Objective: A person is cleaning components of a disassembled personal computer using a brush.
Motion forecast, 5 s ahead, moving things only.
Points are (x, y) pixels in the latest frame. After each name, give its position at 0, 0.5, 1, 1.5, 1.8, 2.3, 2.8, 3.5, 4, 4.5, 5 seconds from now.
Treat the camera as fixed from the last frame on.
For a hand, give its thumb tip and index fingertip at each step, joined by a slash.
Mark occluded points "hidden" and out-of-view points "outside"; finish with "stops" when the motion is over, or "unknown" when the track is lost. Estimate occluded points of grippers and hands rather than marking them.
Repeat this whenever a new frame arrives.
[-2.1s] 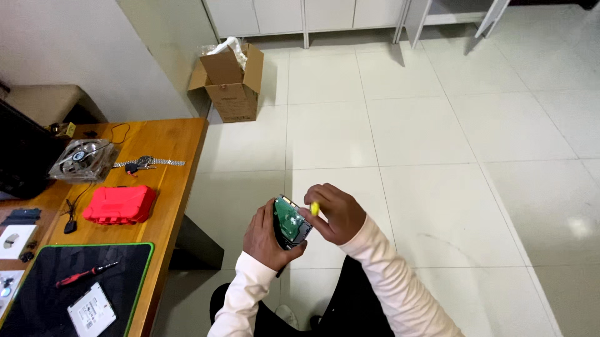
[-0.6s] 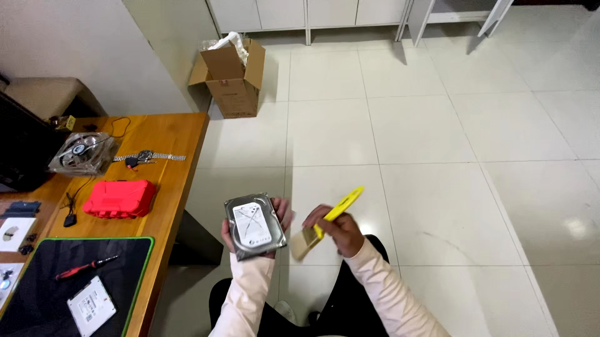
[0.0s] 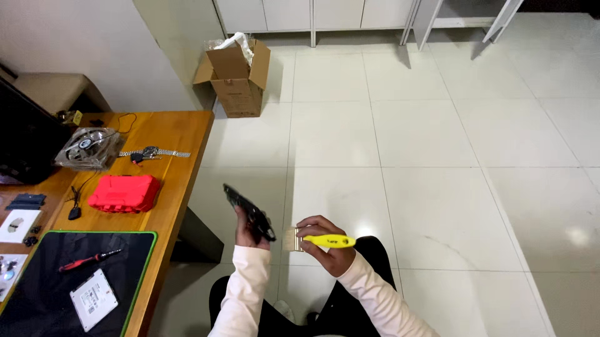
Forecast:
hard disk drive with green circuit board: (249, 213) (263, 208) (268, 213) (228, 233) (202, 275) outside outside outside outside outside outside
yellow-handled paintbrush: (317, 241) (313, 225) (319, 202) (331, 191) (293, 201) (192, 218) (92, 230) (79, 243) (69, 255) stops
left hand: (235, 204)/(251, 212) (263, 207)/(247, 200) (256, 208)/(252, 199) (210, 234)/(207, 227) (178, 279)/(173, 269) outside outside outside outside outside outside
right hand: (301, 243)/(298, 238) (298, 226)/(297, 221) (303, 203)/(300, 201) (326, 188)/(322, 191) (291, 195)/(292, 202) (205, 211)/(190, 212) (106, 233)/(97, 221) (99, 247)/(92, 238) outside outside outside

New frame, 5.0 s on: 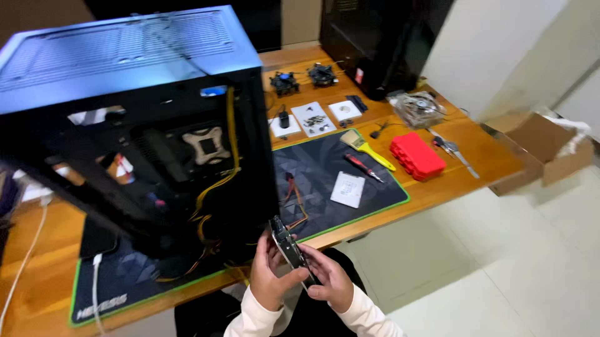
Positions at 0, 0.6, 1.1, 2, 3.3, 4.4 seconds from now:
hard disk drive with green circuit board: (292, 253) (153, 308) (60, 193) (98, 173) hidden hidden
left hand: (304, 272)/(276, 225) (171, 319)/(134, 292) (90, 204)/(42, 196) (120, 178)/(88, 180) (276, 278)/(276, 270) (338, 161)/(361, 162)
right hand: (308, 292)/(298, 246) outside/(191, 299) (344, 210)/(336, 216) (355, 214)/(349, 217) (330, 201)/(361, 188) (369, 153)/(371, 144)

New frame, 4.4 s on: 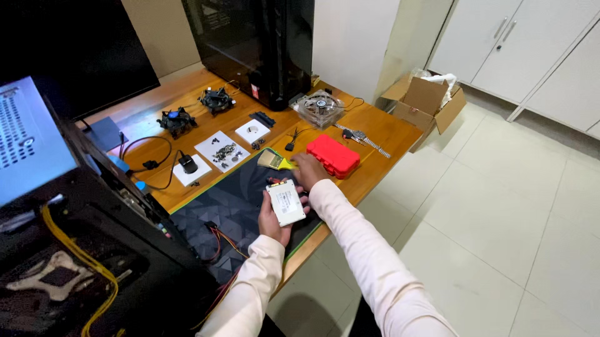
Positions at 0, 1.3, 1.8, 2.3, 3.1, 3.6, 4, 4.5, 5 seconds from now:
yellow-handled paintbrush: (283, 163) (485, 260) (443, 228) (448, 224) (451, 221) (453, 225) (457, 224) (439, 231) (421, 218)
silver solid-state drive: (286, 203) (384, 232) (387, 232) (386, 228) (385, 228) (387, 227) (386, 224) (386, 224) (381, 227)
left hand: (266, 188)/(289, 180) (385, 214)/(395, 229) (390, 211)/(402, 225) (388, 207)/(403, 217) (383, 206)/(399, 219) (384, 206)/(400, 216) (382, 203)/(399, 213) (383, 205)/(394, 211) (377, 200)/(393, 209)
right hand: (294, 166)/(292, 157) (470, 249)/(467, 247) (433, 223)/(428, 214) (440, 219)/(437, 208) (431, 217)/(432, 209) (442, 219)/(441, 214) (442, 217)/(445, 206) (426, 226)/(428, 214) (408, 215)/(407, 204)

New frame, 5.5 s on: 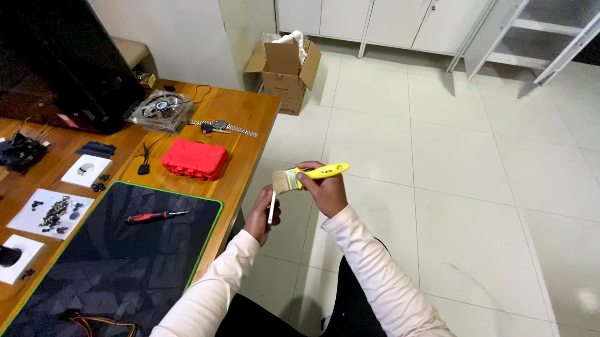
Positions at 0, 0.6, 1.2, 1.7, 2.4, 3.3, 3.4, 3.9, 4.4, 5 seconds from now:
yellow-handled paintbrush: (309, 175) (305, 200) (306, 206) (314, 208) (308, 225) (320, 191) (315, 189) (330, 186) (313, 199) (333, 183)
silver solid-state drive: (272, 208) (266, 196) (259, 203) (263, 206) (268, 208) (291, 215) (293, 217) (295, 209) (289, 211) (288, 205)
left hand: (270, 192)/(280, 187) (258, 190)/(265, 186) (250, 186)/(264, 184) (250, 187)/(260, 193) (262, 188)/(267, 198) (297, 217)/(291, 199) (298, 219)/(295, 204) (286, 217)/(293, 209) (287, 215)/(282, 208) (291, 211)/(288, 205)
right hand: (297, 176)/(295, 167) (293, 200)/(291, 191) (296, 206)/(295, 198) (301, 205)/(299, 194) (299, 223)/(294, 214) (312, 188)/(310, 179) (303, 191)/(301, 180) (315, 186)/(316, 180) (304, 203)/(303, 195) (323, 186)/(326, 182)

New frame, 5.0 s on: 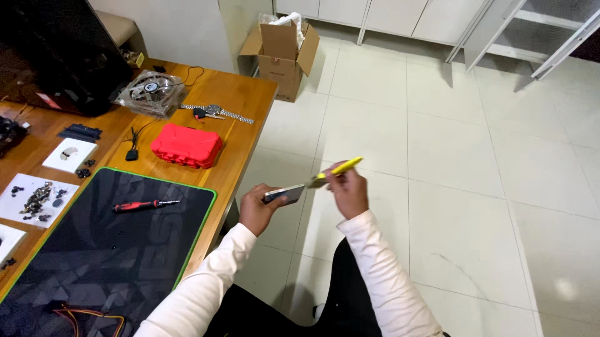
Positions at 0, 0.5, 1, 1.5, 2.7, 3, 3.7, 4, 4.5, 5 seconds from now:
yellow-handled paintbrush: (332, 173) (336, 174) (335, 166) (313, 179) (318, 185) (324, 177) (331, 174) (323, 180) (345, 165) (359, 166)
silver solid-state drive: (284, 195) (278, 190) (281, 192) (282, 194) (276, 189) (289, 193) (280, 178) (278, 179) (287, 178) (285, 181)
left hand: (287, 201)/(284, 195) (279, 192)/(269, 187) (281, 195)/(270, 191) (281, 194)/(276, 183) (282, 199)/(262, 171) (279, 188)/(281, 186) (272, 185)/(263, 182) (272, 185)/(263, 181) (274, 190)/(268, 186) (275, 186)/(268, 178)
right hand: (321, 176)/(324, 172) (330, 169)/(333, 169) (335, 162)/(337, 163) (311, 175)/(309, 172) (310, 183)/(310, 183) (316, 177)/(316, 172) (324, 176)/(327, 176) (315, 184)/(317, 176) (340, 166)/(340, 161) (355, 164)/(353, 161)

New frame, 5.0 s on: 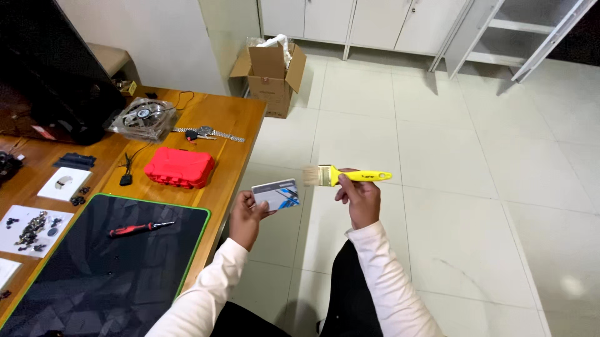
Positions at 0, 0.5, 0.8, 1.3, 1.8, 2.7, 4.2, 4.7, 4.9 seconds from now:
yellow-handled paintbrush: (346, 176) (334, 178) (330, 192) (339, 185) (309, 190) (297, 201) (349, 183) (258, 151) (196, 177)
silver solid-state drive: (276, 196) (272, 194) (272, 193) (279, 198) (284, 208) (281, 211) (268, 197) (294, 235) (289, 239)
left hand: (266, 201)/(259, 194) (262, 199)/(256, 194) (260, 200)/(255, 194) (275, 206)/(271, 203) (280, 211)/(273, 195) (277, 215)/(268, 194) (267, 204)/(260, 203) (288, 240)/(283, 232) (282, 244)/(281, 244)
right hand: (342, 175)/(340, 172) (332, 178)/(330, 173) (330, 187)/(328, 186) (338, 181)/(334, 178) (307, 188)/(306, 183) (295, 208)/(290, 200) (340, 190)/(344, 179) (271, 173)/(259, 173) (220, 188)/(219, 179)

